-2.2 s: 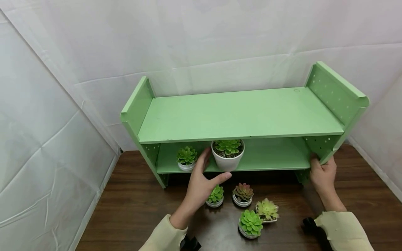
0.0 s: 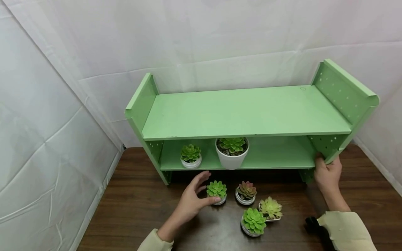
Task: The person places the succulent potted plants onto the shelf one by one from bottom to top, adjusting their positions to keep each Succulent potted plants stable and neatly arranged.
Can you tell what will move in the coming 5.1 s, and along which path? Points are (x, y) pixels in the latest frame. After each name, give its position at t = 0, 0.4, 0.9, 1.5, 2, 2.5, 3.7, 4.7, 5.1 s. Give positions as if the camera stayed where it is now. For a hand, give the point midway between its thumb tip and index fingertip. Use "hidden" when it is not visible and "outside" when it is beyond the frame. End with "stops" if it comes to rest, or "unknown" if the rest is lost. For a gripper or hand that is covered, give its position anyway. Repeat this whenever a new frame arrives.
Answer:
green succulent in small round white pot: (217, 192) (217, 192) (217, 192) (217, 192) (217, 192) (217, 192) (218, 193) (229, 195) (236, 196)
left hand: (215, 181) (215, 183) (214, 186) (216, 187) (218, 188) (218, 190) (218, 191) (229, 194) (236, 195)

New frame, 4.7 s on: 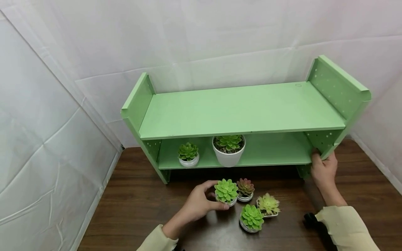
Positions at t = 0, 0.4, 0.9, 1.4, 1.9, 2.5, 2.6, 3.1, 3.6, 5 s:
green succulent in small round white pot: (226, 192) (232, 193) (238, 188) (242, 186) (247, 182) (250, 178) (250, 178) (255, 178) (262, 177) (280, 160)
left hand: (227, 191) (233, 192) (239, 187) (243, 184) (248, 181) (250, 177) (250, 177) (253, 176) (260, 176) (276, 159)
right hand: (314, 145) (313, 145) (314, 145) (314, 145) (315, 144) (327, 128) (329, 125) (336, 112) (332, 107) (331, 109)

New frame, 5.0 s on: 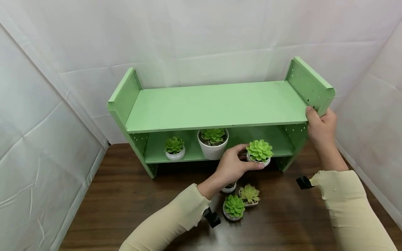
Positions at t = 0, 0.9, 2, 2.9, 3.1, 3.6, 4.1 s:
green succulent in small round white pot: (259, 153) (264, 148) (265, 145) stops
left hand: (256, 152) (263, 148) (262, 145) stops

